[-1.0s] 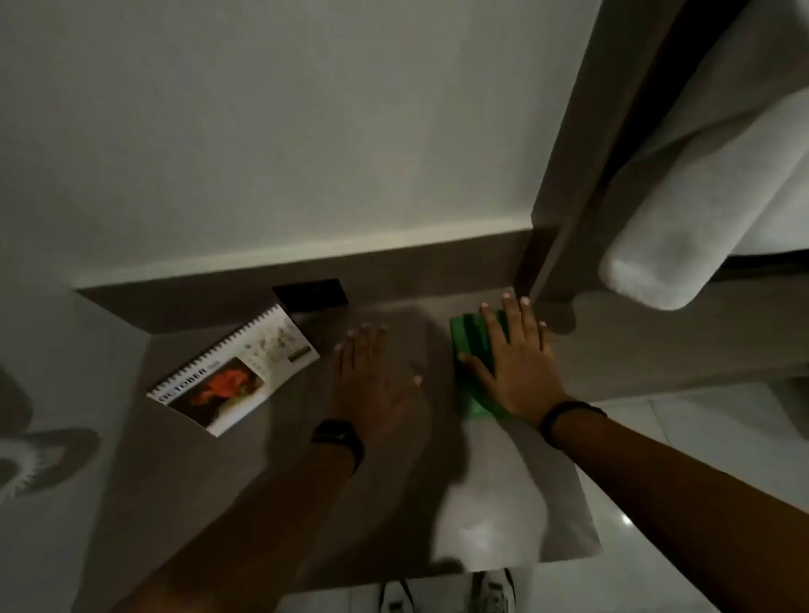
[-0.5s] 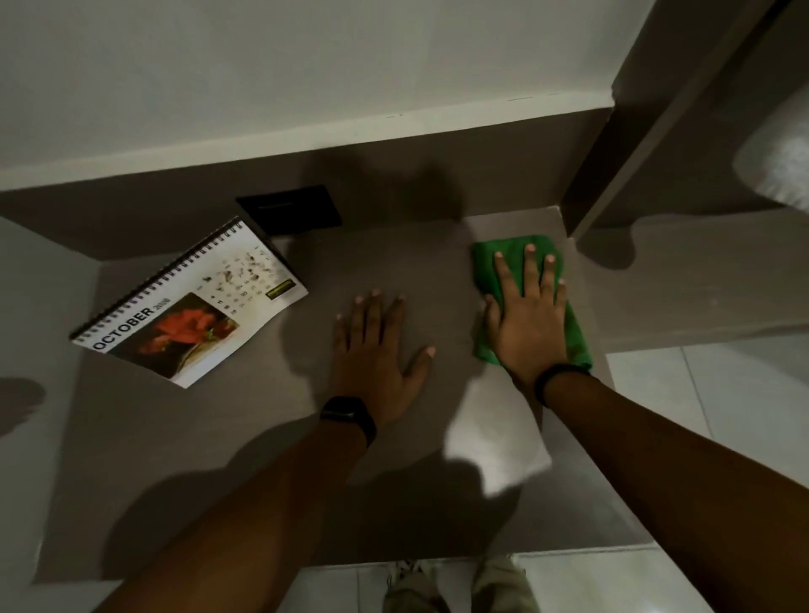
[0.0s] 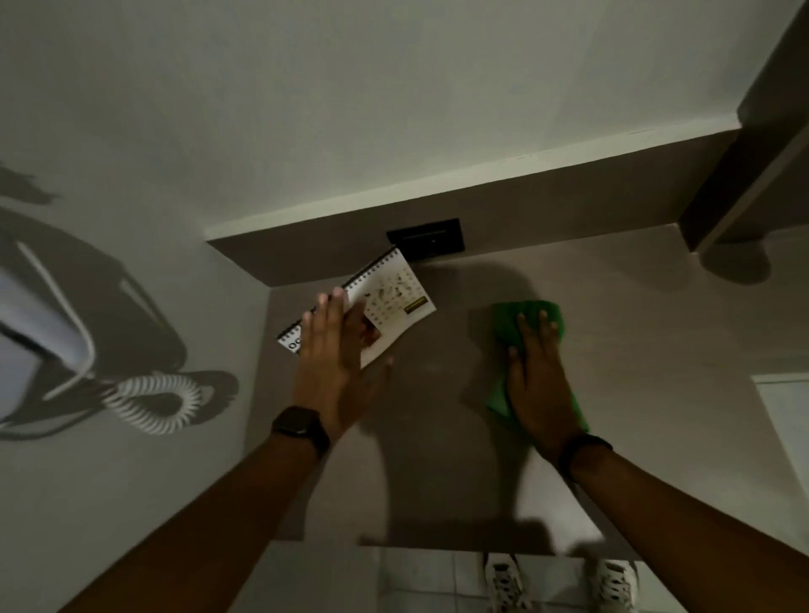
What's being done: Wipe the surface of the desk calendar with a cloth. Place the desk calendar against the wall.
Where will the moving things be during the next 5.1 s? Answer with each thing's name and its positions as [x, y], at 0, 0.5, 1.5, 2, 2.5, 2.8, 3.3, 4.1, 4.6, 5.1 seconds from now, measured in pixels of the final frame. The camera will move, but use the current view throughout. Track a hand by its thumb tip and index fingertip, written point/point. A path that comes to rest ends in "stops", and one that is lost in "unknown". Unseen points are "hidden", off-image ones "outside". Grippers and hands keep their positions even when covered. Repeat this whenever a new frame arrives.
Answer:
green cloth: [531, 364] [391, 319] [381, 316] [411, 318] [405, 310] [412, 313] [393, 321] [666, 304] [657, 306] [642, 314]
left hand: [388, 358]/[355, 297] [363, 330]/[346, 265] [358, 321]/[344, 265] [358, 337]/[346, 265] [357, 337]/[343, 266] [358, 337]/[343, 266] [350, 340]/[342, 266] [565, 335]/[535, 292] [553, 334]/[518, 288] [333, 362]/[311, 354]
right hand: [513, 350]/[524, 316] [375, 318]/[398, 281] [353, 326]/[382, 280] [389, 332]/[411, 280] [363, 326]/[399, 272] [369, 323]/[412, 272] [361, 338]/[388, 282] [614, 308]/[636, 267] [595, 302]/[626, 264] [419, 314]/[408, 282]

